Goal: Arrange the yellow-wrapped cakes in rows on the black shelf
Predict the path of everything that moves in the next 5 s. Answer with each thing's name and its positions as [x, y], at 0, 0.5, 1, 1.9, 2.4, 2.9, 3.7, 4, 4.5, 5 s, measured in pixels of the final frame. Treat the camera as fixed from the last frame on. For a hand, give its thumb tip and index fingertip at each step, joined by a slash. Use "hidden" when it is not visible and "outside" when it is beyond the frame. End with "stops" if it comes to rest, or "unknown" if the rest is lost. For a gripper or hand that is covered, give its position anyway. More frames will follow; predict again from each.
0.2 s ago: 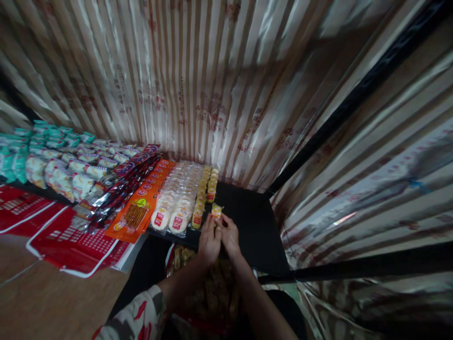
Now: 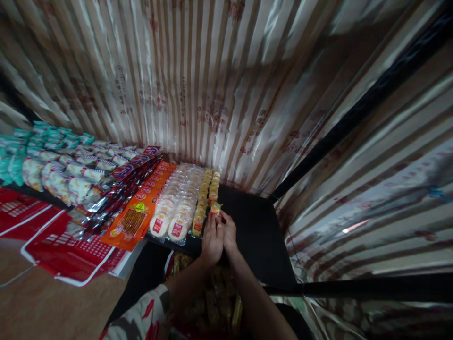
yellow-wrapped cake: hidden hidden hidden hidden hidden hidden [213, 249] [217, 219] [211, 209] [211, 209]
left hand: [219, 226]/[216, 215] [216, 219]/[214, 210] [218, 222]/[214, 212] [180, 280]/[187, 270] [178, 260]/[183, 255] [185, 289]/[192, 273] [206, 255]/[212, 241] [216, 243]/[215, 229] [214, 229]/[212, 218] [213, 227]/[212, 217]
right hand: [216, 217]/[216, 211] [214, 209]/[215, 203] [214, 213]/[217, 204] [210, 242]/[208, 237] [178, 266]/[175, 260] unknown

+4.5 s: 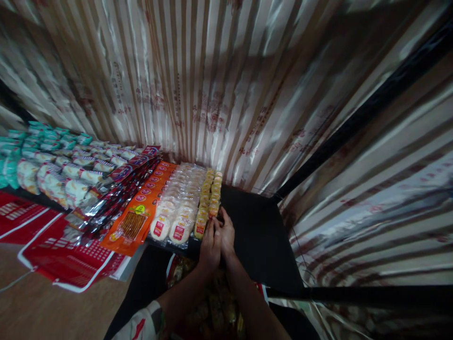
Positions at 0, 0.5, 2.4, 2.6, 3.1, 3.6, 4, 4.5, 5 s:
yellow-wrapped cake: hidden hidden [198, 287] [203, 276] [212, 258] [217, 229] [213, 218] stops
left hand: [217, 232]/[215, 219] [216, 229]/[215, 219] [193, 302]/[200, 277] [199, 283]/[205, 269] [208, 256]/[210, 247] [216, 244]/[214, 227] [216, 241]/[215, 227] [216, 239]/[214, 224] [219, 242]/[216, 228]
right hand: [215, 217]/[218, 209] [217, 220]/[217, 211] [207, 284]/[198, 282] [212, 280]/[201, 277] [216, 272]/[215, 258] [217, 236]/[217, 232] [214, 223]/[214, 220] [214, 225]/[215, 216] [223, 225]/[221, 216]

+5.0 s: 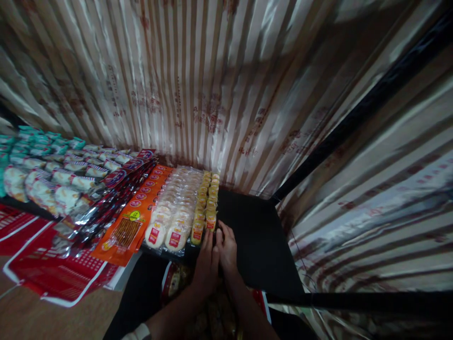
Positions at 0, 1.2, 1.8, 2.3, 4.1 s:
left hand: [216, 248]/[213, 233] [216, 242]/[214, 229] [221, 241]/[219, 234] [218, 242]/[216, 230] [188, 279]/[191, 270]
right hand: [220, 230]/[218, 221] [225, 194]/[220, 190] [227, 186]/[221, 182] [228, 185]/[220, 181] [193, 276]/[187, 272]

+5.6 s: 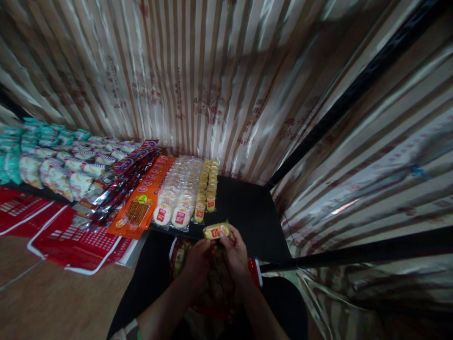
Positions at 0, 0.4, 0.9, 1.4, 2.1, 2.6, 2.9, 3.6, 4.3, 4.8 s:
yellow-wrapped cake: [216, 230] [215, 214] [211, 210] stops
yellow-wrapped cake: hidden hidden hidden hidden hidden hidden hidden [202, 264] [215, 237] [213, 216]
right hand: [221, 233]/[223, 224] [218, 216]/[218, 201] [215, 210]/[218, 199] [213, 211]/[214, 204] [212, 212]/[213, 209] [208, 255]/[204, 249] [207, 282]/[198, 267] [207, 270]/[204, 262] [219, 239]/[222, 230] [216, 219]/[215, 208]

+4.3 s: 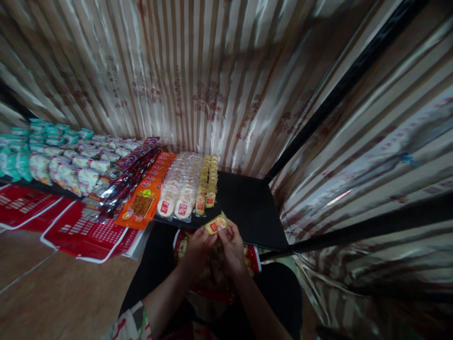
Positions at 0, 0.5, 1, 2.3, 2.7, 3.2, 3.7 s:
yellow-wrapped cake: [216, 225] [214, 206] [211, 205] [210, 203] stops
left hand: [208, 229]/[213, 226] [207, 225]/[210, 221] [206, 220]/[211, 213] [208, 218]/[211, 209] stops
right hand: [220, 227]/[223, 219] [217, 209]/[216, 199] [213, 210]/[215, 202] [217, 204]/[215, 199] [222, 186]/[218, 185] [223, 184]/[218, 183] [227, 180]/[220, 177]

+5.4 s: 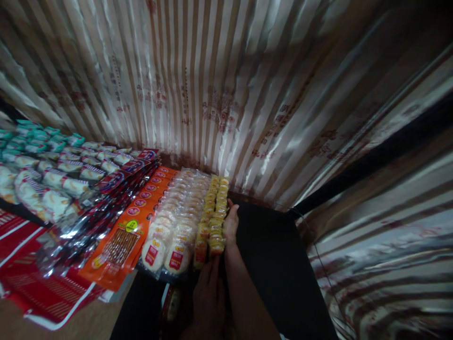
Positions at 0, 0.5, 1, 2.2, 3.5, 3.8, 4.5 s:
left hand: [215, 279]/[217, 259] [215, 281]/[216, 259] [201, 303]/[205, 274] [203, 279]/[206, 256] outside/[214, 326] [193, 332]/[199, 303] unknown
right hand: [237, 205]/[229, 199] [224, 244]/[228, 228] [213, 247]/[222, 230] [214, 247]/[220, 230] [220, 328]/[210, 319] [209, 333]/[199, 314] outside/[199, 337]

